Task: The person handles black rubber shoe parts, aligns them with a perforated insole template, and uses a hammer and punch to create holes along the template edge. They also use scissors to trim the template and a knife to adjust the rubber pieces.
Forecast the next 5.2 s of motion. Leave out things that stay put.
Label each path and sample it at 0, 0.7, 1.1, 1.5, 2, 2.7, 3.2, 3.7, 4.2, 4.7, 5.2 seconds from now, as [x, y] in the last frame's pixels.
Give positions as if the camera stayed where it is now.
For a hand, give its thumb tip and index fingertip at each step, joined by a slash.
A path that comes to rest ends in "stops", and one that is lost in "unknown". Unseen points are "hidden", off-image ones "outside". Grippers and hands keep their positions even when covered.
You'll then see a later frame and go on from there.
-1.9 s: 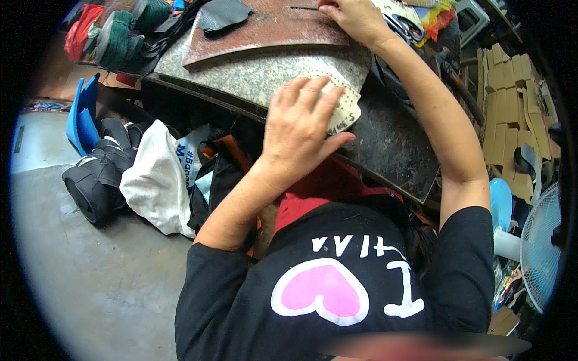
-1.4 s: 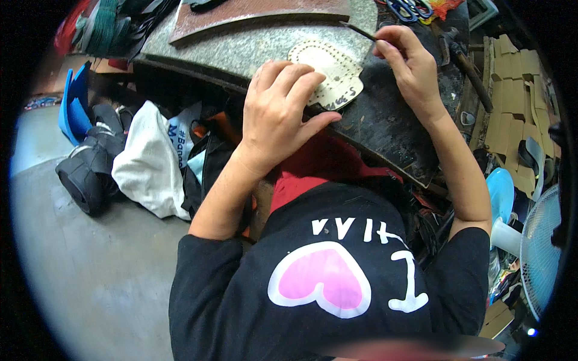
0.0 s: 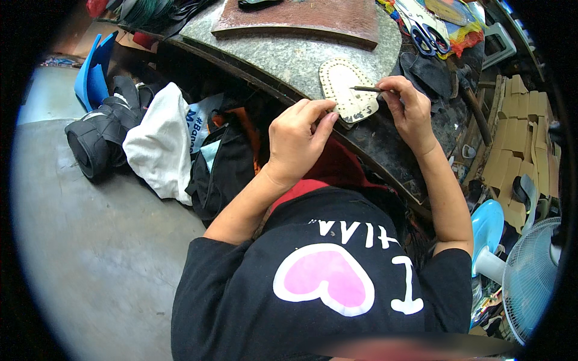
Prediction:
cream perforated shoe template: [348, 90] [348, 90] [348, 90] [348, 90] [348, 90] [348, 90] [348, 90] [348, 90] [343, 94] [364, 104] [384, 38]
thin metal hole punch: [370, 89] [420, 74] stops
hammer with dark wooden handle: [472, 103] [472, 103] [472, 97] [395, 85] [414, 92] [467, 94] [464, 92] [469, 103] stops
reddish-brown cutting board: [298, 15] [298, 15] [298, 15] [298, 15] [298, 15] [300, 9] [300, 18] [300, 20] [300, 20] [301, 34] [304, 41]
left hand: [335, 116]/[332, 104] [332, 88]/[330, 65] [325, 82]/[330, 80] [328, 92]/[331, 80] [322, 87]/[327, 73] outside [355, 6]/outside [356, 6]/outside [355, 9]/outside [361, 27]/outside [364, 15]/[367, 28]
right hand: [382, 90]/[386, 82] [427, 80]/[430, 75] [472, 106]/[480, 99] [403, 101]/[401, 75] [419, 108]/[420, 82] [465, 106]/[472, 88] [462, 101]/[469, 86] [381, 117]/[364, 99] [367, 113]/[359, 103] [396, 108]/[392, 95] [407, 63]/[404, 49]

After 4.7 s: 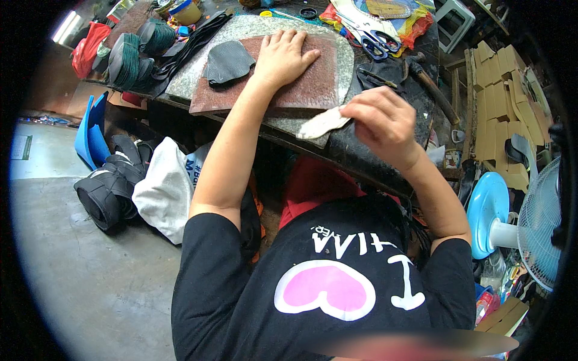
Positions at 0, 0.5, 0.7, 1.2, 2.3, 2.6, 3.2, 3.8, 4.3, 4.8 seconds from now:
cream perforated shoe template: [324, 123] [329, 60] [325, 66] [317, 55] [312, 53] stops
thin metal hole punch: [380, 78] [378, 77] [378, 77] [376, 76] [375, 80] [375, 81] [379, 70] [349, 71] [280, 27] [278, 24]
hammer with dark wooden handle: [433, 90] [433, 90] [433, 90] [433, 90] [433, 90] [433, 90] [433, 90] [433, 90] [432, 82] [381, 43]
left hand: [316, 53]/[303, 29] [309, 45]/[317, 54] [312, 62]/[309, 51] [302, 48]/[289, 27] [284, 42]/[281, 30] [287, 45]/[281, 27] [304, 50]/[306, 41] [333, 82]/[335, 77] [285, 25]/[287, 27] [284, 24]/[283, 24]
right hand: [356, 117]/[346, 108] [356, 74]/[348, 63] [348, 90]/[338, 82] [387, 83]/[385, 74] [384, 87]/[385, 80] [384, 87]/[385, 83] [391, 75]/[390, 71] [369, 83]/[365, 72] [429, 86]/[436, 76] [385, 53]/[384, 37]

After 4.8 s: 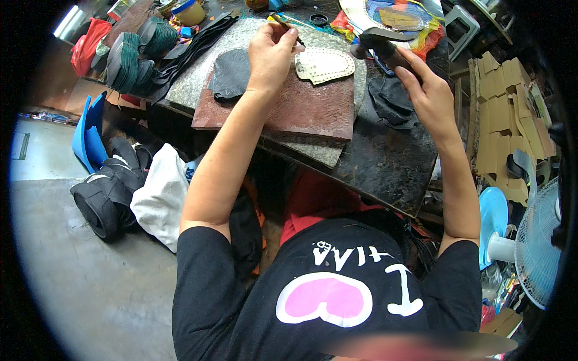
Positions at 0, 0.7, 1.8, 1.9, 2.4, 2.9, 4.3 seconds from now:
thin metal hole punch: [289, 31] [297, 41] [290, 35] [291, 35] [310, 31] [300, 33] [296, 33]
hammer with dark wooden handle: [397, 60] [370, 69] [366, 62] [367, 62] [375, 19] [360, 52] [363, 51]
left hand: [295, 31]/[294, 31] [304, 43]/[303, 44] [297, 34]/[298, 35] [298, 35]/[297, 37] [313, 38]/[308, 36] [303, 36]/[300, 34] [304, 34]/[303, 35]
right hand: [400, 70]/[399, 52] [375, 79]/[374, 58] [369, 72]/[369, 55] [370, 72]/[370, 55] [382, 35]/[375, 16] [360, 62]/[361, 43] [363, 59]/[364, 43]

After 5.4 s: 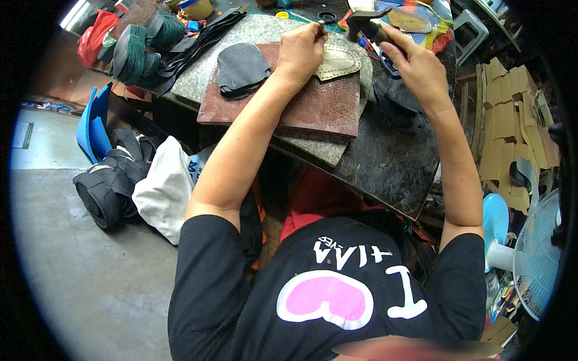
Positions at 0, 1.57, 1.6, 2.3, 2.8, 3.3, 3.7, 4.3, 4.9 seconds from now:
thin metal hole punch: [322, 32] [312, 27] [314, 29] [335, 32] [315, 29] [318, 29] stops
hammer with dark wooden handle: [382, 36] [373, 51] [373, 51] [402, 12] [374, 51] [379, 46] [373, 59] [375, 63] [377, 55]
left hand: [328, 36]/[321, 31] [316, 29]/[317, 29] [318, 30]/[318, 31] [338, 37]/[334, 31] [322, 30]/[323, 30] [323, 35]/[321, 31] [325, 34]/[325, 32] stops
right hand: [381, 42]/[385, 27] [373, 59]/[376, 43] [373, 59]/[376, 43] [396, 20]/outside [373, 58]/[376, 42] [382, 51]/[382, 40] [376, 57]/[365, 56] [378, 59]/[368, 58] [379, 67]/[382, 52]

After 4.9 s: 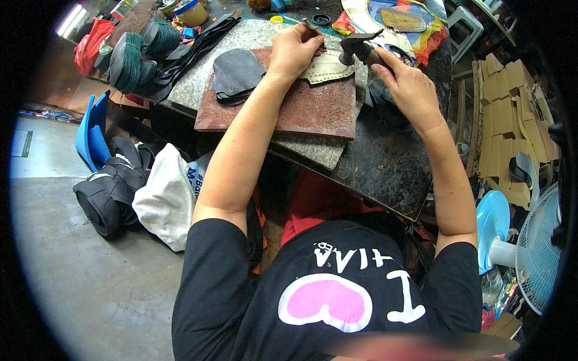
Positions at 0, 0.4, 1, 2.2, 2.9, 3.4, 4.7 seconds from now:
thin metal hole punch: [314, 34] [332, 33] [314, 35] [317, 33] [341, 35] [321, 33] [330, 34]
hammer with dark wooden handle: [372, 56] [468, 15] [371, 54] [373, 55] [449, 24] [377, 56] [379, 58]
left hand: [322, 38]/[320, 35] [334, 43]/[331, 35] [317, 33]/[319, 35] [325, 34]/[325, 34] [341, 44]/[338, 34] [328, 35]/[329, 36] [336, 38]/[335, 37]
right hand: [374, 68]/[377, 53] [439, 9]/outside [371, 65]/[374, 47] [373, 63]/[377, 44] [449, 23]/outside [377, 65]/[381, 48] [381, 68]/[384, 51]

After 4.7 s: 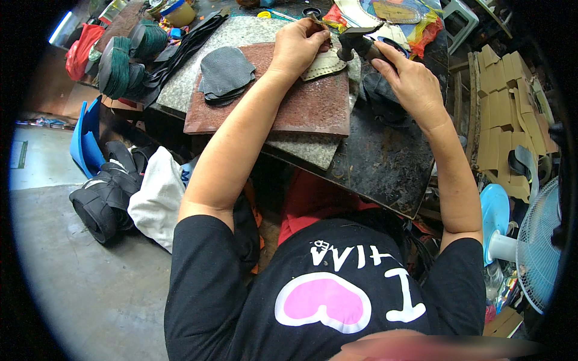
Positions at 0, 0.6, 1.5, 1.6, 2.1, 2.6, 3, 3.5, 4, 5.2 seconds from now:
thin metal hole punch: [321, 28] [342, 29] [330, 28] [335, 28] [337, 28] [327, 28] [350, 32] [329, 28] [343, 31] [350, 35]
hammer with dark wooden handle: [372, 51] [461, 22] [375, 55] [391, 32] [386, 46] [378, 57] [457, 32] [378, 63] [490, 48] [490, 59]
left hand: [327, 32]/[326, 31] [341, 39]/[338, 28] [335, 37]/[333, 31] [339, 39]/[336, 29] [339, 38]/[335, 28] [334, 36]/[332, 30] [346, 42]/[345, 32] [334, 31]/[336, 29] [344, 41]/[341, 34] [350, 47]/[348, 35]
right hand: [375, 61]/[378, 44] [444, 13]/outside [382, 65]/[384, 51] [400, 49]/[401, 29] [388, 60]/[391, 42] [383, 63]/[384, 52] [446, 26]/[438, 3] [380, 73]/[383, 55] [487, 36]/outside [484, 49]/[472, 24]

